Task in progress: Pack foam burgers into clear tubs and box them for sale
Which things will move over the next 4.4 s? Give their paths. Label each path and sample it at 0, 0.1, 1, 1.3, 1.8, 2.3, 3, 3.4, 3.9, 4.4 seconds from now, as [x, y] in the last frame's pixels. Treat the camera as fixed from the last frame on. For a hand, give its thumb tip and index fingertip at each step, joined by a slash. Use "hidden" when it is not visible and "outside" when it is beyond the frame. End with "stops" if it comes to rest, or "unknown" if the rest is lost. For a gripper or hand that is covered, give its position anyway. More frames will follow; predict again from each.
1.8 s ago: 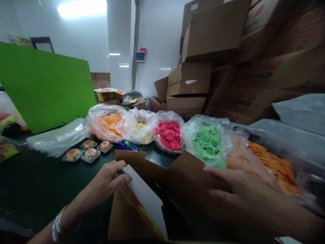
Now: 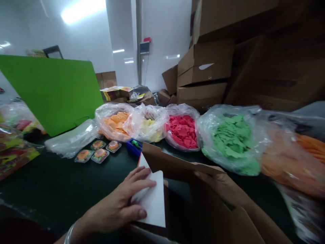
printed cardboard display box: [178, 200] [181, 207] [166, 197] [164, 197] [155, 192] [160, 192] [152, 201] [152, 204] [143, 208] [143, 209]
left hand: [148, 212]/[155, 182] [155, 215]/[161, 194] [142, 181]/[143, 186] [155, 194]/[167, 186] [160, 219]/[175, 208] [150, 194]/[142, 201] [138, 190]/[141, 183] [139, 190]/[140, 187] [140, 173]/[138, 178] [138, 183]/[133, 180]
right hand: [190, 169]/[186, 166] [190, 170]/[184, 163] outside/[192, 206] [204, 239]/[183, 210] [190, 232]/[175, 201] [151, 145]/[148, 141] [182, 195]/[164, 177] [191, 196]/[175, 180] [200, 227]/[185, 192] unknown

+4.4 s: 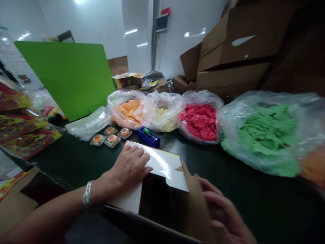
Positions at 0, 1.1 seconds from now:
printed cardboard display box: [155, 193] [138, 185]
left hand: [150, 169]/[145, 166] [133, 182]/[138, 166]

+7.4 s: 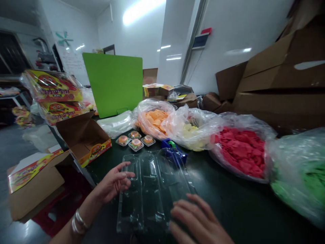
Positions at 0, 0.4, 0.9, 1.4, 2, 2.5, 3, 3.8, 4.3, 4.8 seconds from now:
clear plastic insert tray: [152, 190] [167, 196] [132, 171] [96, 152] [83, 133] [88, 135] [93, 138] [97, 148] [99, 153] [102, 153]
left hand: [129, 173]/[129, 163] [142, 167]/[142, 157] [115, 157]/[116, 154] [80, 143]/[81, 145] [60, 119]/[64, 120] [70, 121]/[72, 123] [84, 131]/[90, 126] [95, 139]/[95, 137] [98, 140]/[99, 137] [101, 161]/[100, 159]
right hand: [179, 228]/[170, 224] [191, 186]/[182, 176] [150, 172]/[148, 168] [106, 154]/[106, 159] [97, 153]/[96, 152] [101, 152]/[95, 144] [101, 152]/[98, 151] [107, 147]/[107, 145] [102, 152]/[106, 151] [105, 157]/[106, 155]

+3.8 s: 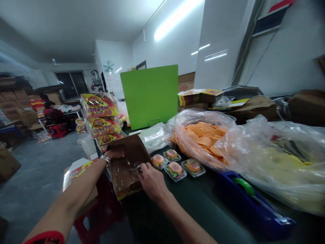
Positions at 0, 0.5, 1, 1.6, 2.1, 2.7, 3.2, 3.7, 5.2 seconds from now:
clear plastic insert tray: [128, 169] [129, 174] [133, 175] [136, 180] [131, 176] stops
foam burger in clear tub: [175, 171] [175, 171] [175, 171] [172, 168] [200, 223] [160, 203] [137, 151] hidden [138, 155]
foam burger in clear tub: [158, 161] [158, 161] [158, 161] [158, 161] [158, 161] [158, 161] [158, 161] [155, 158] [126, 157]
left hand: [126, 156]/[126, 152] [129, 157]/[130, 154] [131, 184]/[130, 181] [126, 191]/[130, 185] [187, 236]/[181, 204] [158, 205]/[163, 187] [138, 154]/[140, 149] [139, 153]/[141, 149] [127, 156]/[131, 151]
right hand: [139, 171]/[139, 168] [133, 174]/[137, 173] [136, 182]/[137, 178] [167, 173]/[170, 158] outside/[201, 209] outside/[183, 203] [138, 217]/[135, 191] [156, 161]/[155, 154] [166, 159]/[168, 151]

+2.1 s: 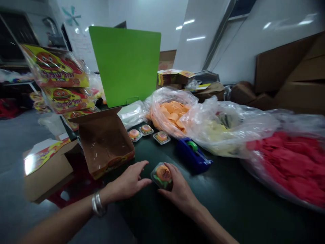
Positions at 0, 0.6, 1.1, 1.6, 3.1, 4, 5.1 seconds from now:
foam burger in clear tub: [162, 175] [132, 165] [114, 127] hidden [114, 131] stops
foam burger in clear tub: [134, 135] [134, 135] [134, 135] [132, 134] [101, 133] hidden [97, 135]
foam burger in clear tub: [146, 129] [146, 129] [146, 129] [146, 129] [144, 129] [117, 132] [115, 139]
foam burger in clear tub: [162, 138] [162, 138] [162, 138] [162, 138] [162, 138] [162, 138] [158, 154]
left hand: [152, 184]/[150, 164] [130, 166]/[136, 153] [114, 130]/[116, 125] [115, 128]/[117, 125] [102, 132]/[107, 127] [115, 138]/[119, 128] [154, 158]/[151, 143]
right hand: [164, 190]/[164, 165] [143, 194]/[150, 161] [113, 180]/[111, 161] [132, 136]/[132, 129] [141, 132]/[144, 126] [125, 163]/[121, 155] [153, 160]/[159, 144]

